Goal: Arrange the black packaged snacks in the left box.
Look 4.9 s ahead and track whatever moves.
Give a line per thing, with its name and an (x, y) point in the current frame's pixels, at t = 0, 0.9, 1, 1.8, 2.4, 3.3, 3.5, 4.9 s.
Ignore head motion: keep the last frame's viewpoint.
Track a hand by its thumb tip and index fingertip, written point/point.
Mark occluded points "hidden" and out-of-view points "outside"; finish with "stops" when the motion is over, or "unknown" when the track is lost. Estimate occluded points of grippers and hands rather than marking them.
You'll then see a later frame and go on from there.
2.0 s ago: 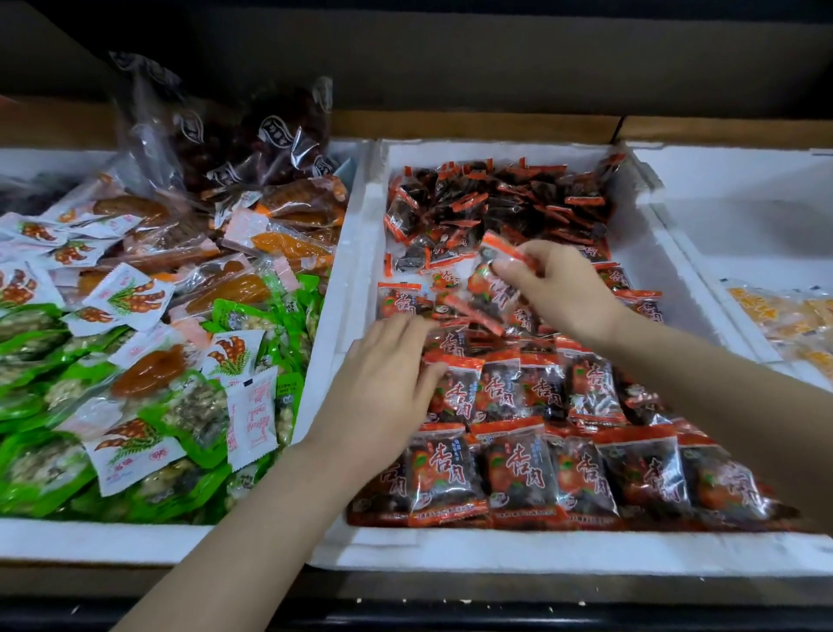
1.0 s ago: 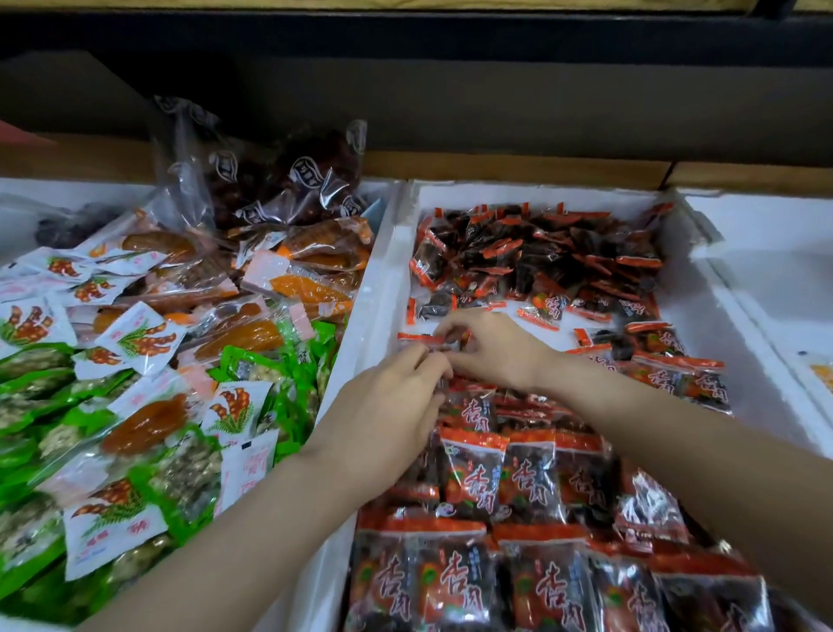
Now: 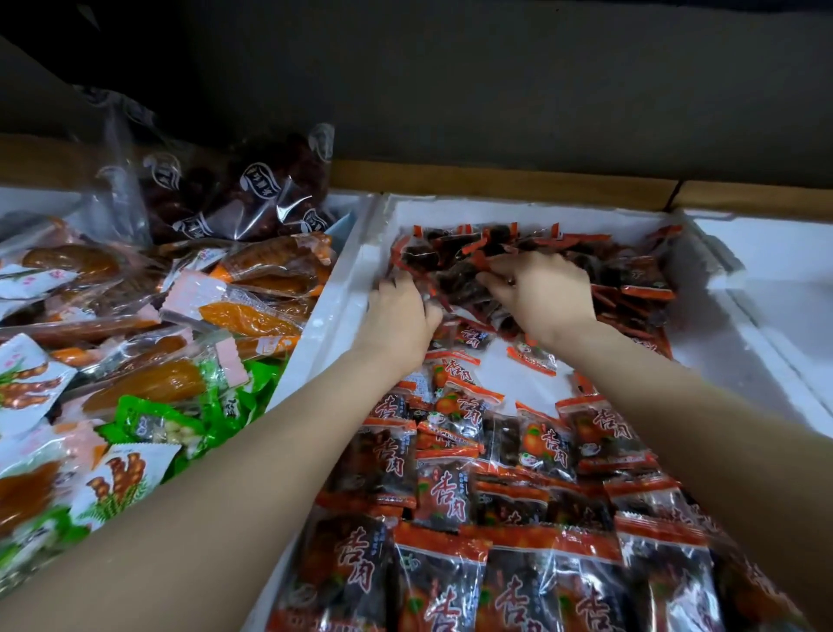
black snack packet with red edges: (534, 349) (534, 349) (528, 350) (492, 358) (454, 455) (450, 472) stops
bunch of black snack packets: (416, 267) (426, 297) (409, 285) (386, 286) (392, 293) (408, 308) (428, 341) (437, 332)
black snack packet with red edges: hidden hidden hidden hidden hidden hidden (496, 360) (562, 424)
left hand: (427, 294)/(408, 281) (441, 298)/(420, 279) (427, 286)/(398, 266) (407, 287)/(371, 267) (419, 296)/(381, 274) (430, 313)/(421, 289) (478, 359)/(473, 330) (502, 368)/(458, 322)
right hand: (482, 265)/(486, 269) (520, 304)/(507, 284) (511, 328)/(499, 304) (522, 348)/(512, 339) (437, 467)/(434, 403) (480, 376)/(463, 354) (505, 325)/(489, 321) (553, 386)/(555, 391)

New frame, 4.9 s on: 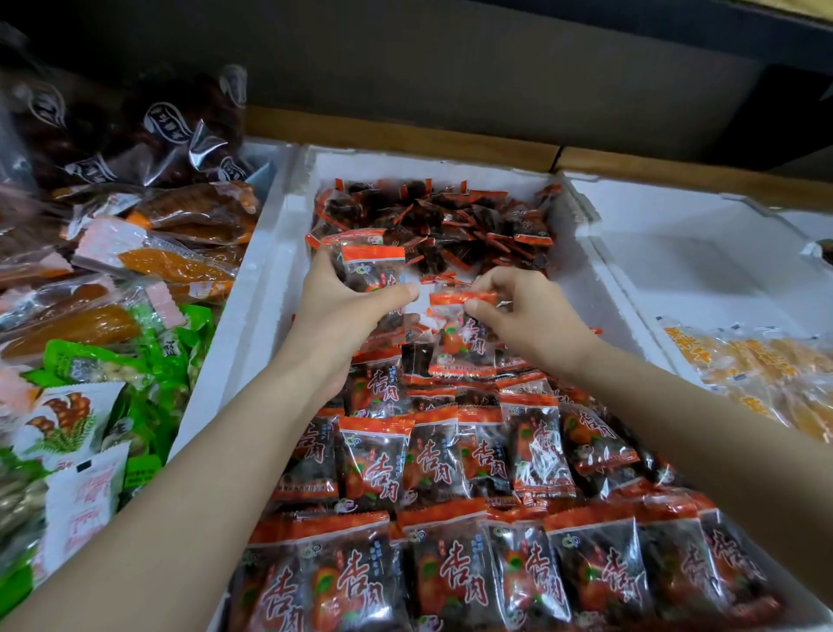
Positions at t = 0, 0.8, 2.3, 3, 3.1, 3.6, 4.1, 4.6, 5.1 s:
bunch of black snack packets: (364, 267) (393, 299) (411, 288) (410, 291) (412, 292) (413, 296) (427, 303) (437, 307) hidden
black snack packet with red edges: (463, 335) (438, 389) stops
black snack packet with red edges: hidden hidden (486, 357) (476, 367) (474, 367) (474, 372) stops
left hand: (418, 293)/(381, 258) (417, 246)/(406, 276) (417, 289)/(417, 273) (419, 295)/(407, 271) (419, 294)/(402, 268) (421, 299)/(406, 276) (431, 308)/(424, 283) (438, 303)/(432, 282) (508, 361)/(488, 316)
right hand: (457, 308)/(459, 311) (381, 347)/(405, 268) (481, 335)/(507, 355) (446, 357)/(444, 361) (437, 377)/(445, 381) (460, 343)/(453, 330) (473, 343)/(451, 353) (473, 311)/(458, 326) (553, 315)/(551, 321)

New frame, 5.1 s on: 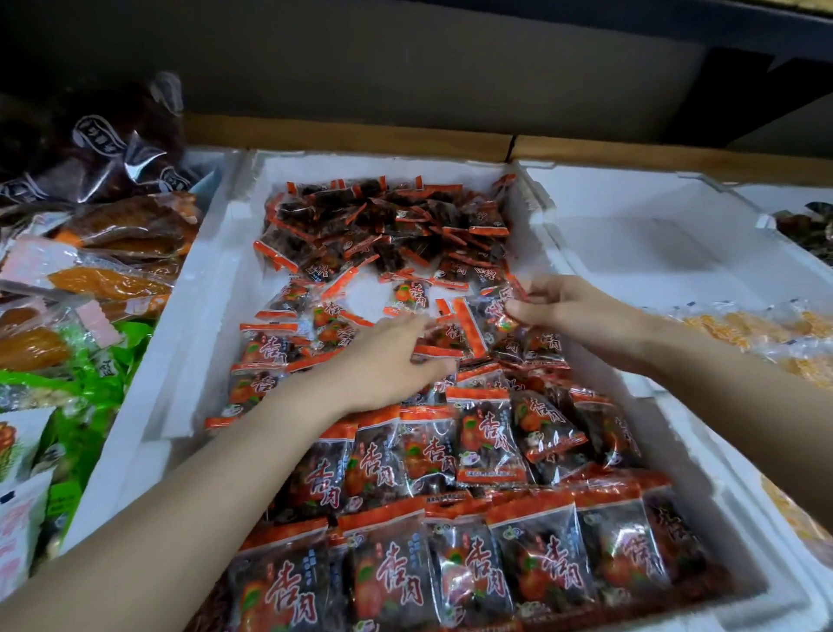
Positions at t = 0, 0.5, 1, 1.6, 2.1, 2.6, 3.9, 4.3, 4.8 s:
black snack packet with red edges: (492, 322) (485, 365) (468, 374) stops
black snack packet with red edges: hidden (469, 313) (484, 305) (456, 332) (456, 322) (449, 317) (516, 366) (513, 372) (513, 372)
black snack packet with red edges: hidden hidden hidden hidden hidden hidden (549, 335) (557, 357) (557, 357)
black snack packet with red edges: hidden hidden hidden hidden hidden hidden hidden (522, 315) (490, 305)
left hand: (456, 356)/(439, 312) (456, 357)/(442, 326) (453, 362)/(442, 328) (439, 351)/(434, 326) (440, 336)/(437, 314) (455, 338)/(442, 300) (516, 352)/(504, 351) (520, 329)/(493, 300) (468, 302)/(467, 287)
right hand: (499, 306)/(497, 312) (482, 370)/(480, 338) (475, 302)/(484, 294) (454, 358)/(463, 361) (472, 320)/(470, 290) (454, 319)/(449, 286) (569, 310)/(537, 304) (560, 307)/(534, 291) (534, 284)/(523, 286)

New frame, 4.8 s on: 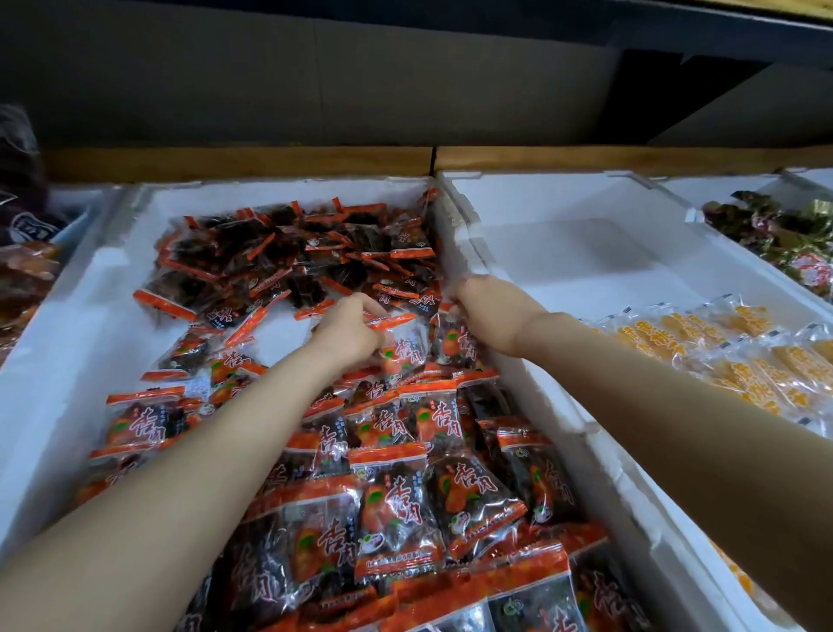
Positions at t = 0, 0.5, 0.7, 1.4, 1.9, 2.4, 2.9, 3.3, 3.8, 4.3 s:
black snack packet with red edges: (400, 343) (390, 372) (390, 372) (390, 372) hidden hidden hidden hidden hidden hidden
black snack packet with red edges: (454, 336) (455, 356) (455, 356) (455, 356) (455, 356) hidden hidden hidden hidden hidden
bunch of black snack packets: hidden hidden (339, 329) (288, 285) (205, 338) (127, 330) (0, 320) (17, 328) (42, 328) (89, 331)
black snack packet with red edges: hidden hidden (413, 298) (334, 260) (262, 312) (150, 317) hidden hidden hidden hidden
black snack packet with red edges: hidden hidden hidden hidden hidden hidden (225, 367) (212, 397) stops
black snack packet with red edges: hidden hidden hidden hidden hidden hidden hidden hidden (215, 342) (253, 367)
left hand: (389, 334)/(387, 318) (394, 319)/(389, 306) (356, 342)/(347, 304) (286, 258)/(275, 274) (202, 323)/(209, 311) (115, 309)/(160, 312) (10, 298)/outside (16, 305)/(30, 308) (49, 310)/(50, 310) (91, 318)/(94, 311)
right hand: (457, 309)/(448, 311) (449, 306)/(433, 298) (420, 326)/(421, 287) (324, 246)/(320, 238) (239, 327)/(254, 299) (147, 306)/(171, 295) (233, 363)/(236, 358) (210, 345)/(215, 333) (232, 367)/(244, 346) (272, 347)/(279, 357)

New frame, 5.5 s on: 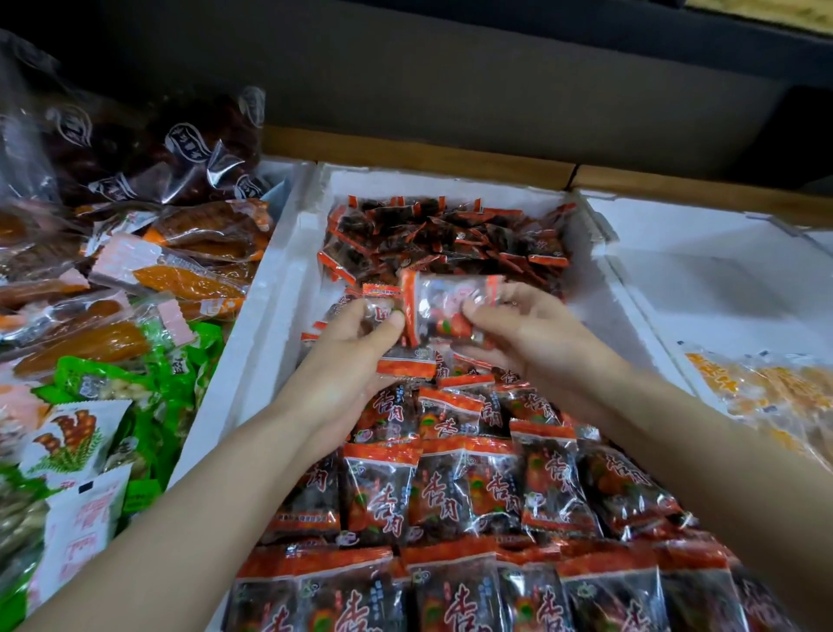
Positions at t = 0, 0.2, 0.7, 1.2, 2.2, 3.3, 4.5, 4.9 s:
bunch of black snack packets: (391, 326) (391, 324) (386, 315) (394, 322) (467, 355) (465, 360) hidden hidden
black snack packet with red edges: (449, 308) (450, 350) (509, 315) (475, 358) hidden hidden hidden hidden
left hand: (398, 313)/(416, 310) (410, 320)/(418, 310) (389, 302)/(399, 318) (391, 307)/(409, 307) (485, 349)/(447, 284) (474, 356)/(466, 329) (396, 307)/(383, 269) (384, 281)/(382, 281)
right hand: (456, 311)/(464, 303) (440, 368)/(450, 333) (496, 329)/(508, 295) (471, 343)/(466, 351) (487, 364)/(498, 333) (542, 303)/(530, 311) (418, 287)/(440, 272) (456, 281)/(464, 292)

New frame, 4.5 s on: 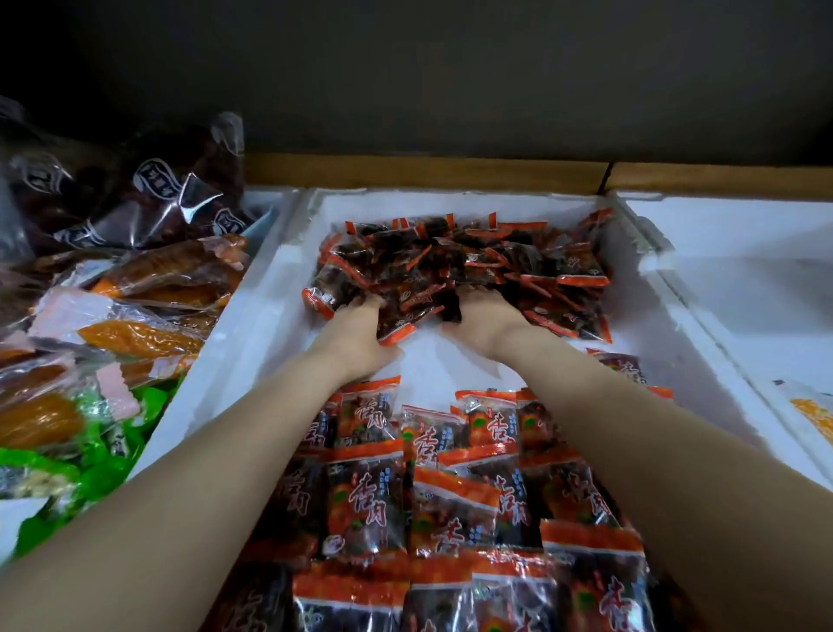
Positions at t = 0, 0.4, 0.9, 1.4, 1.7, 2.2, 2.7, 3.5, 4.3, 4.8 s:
bunch of black snack packets: (388, 317) (373, 303) (357, 288) (290, 310) (281, 315) (293, 326) (304, 342) (275, 298) (285, 308) (255, 285)
black snack packet with red edges: hidden hidden hidden hidden (389, 347) (393, 332) (354, 300) (293, 286) hidden hidden
black snack packet with red edges: hidden hidden hidden hidden hidden (417, 360) (417, 360) (444, 351) (355, 319) (312, 291)
left hand: (398, 345)/(383, 302) (379, 318)/(378, 318) (334, 277)/(353, 270) (303, 290)/(286, 269) (293, 298)/(277, 275) (301, 312)/(291, 299) (287, 307)/(319, 307) (307, 292)/(273, 264) (329, 310)/(333, 285) (294, 304)/(260, 272)
right hand: (423, 321)/(451, 299) (466, 312)/(478, 323) (389, 257)/(384, 272) (400, 306)/(422, 282) (377, 350)/(405, 330) (414, 316)/(415, 305) (358, 277)/(349, 280) (411, 373)/(445, 341) (320, 318)/(327, 300) (346, 302)/(358, 276)

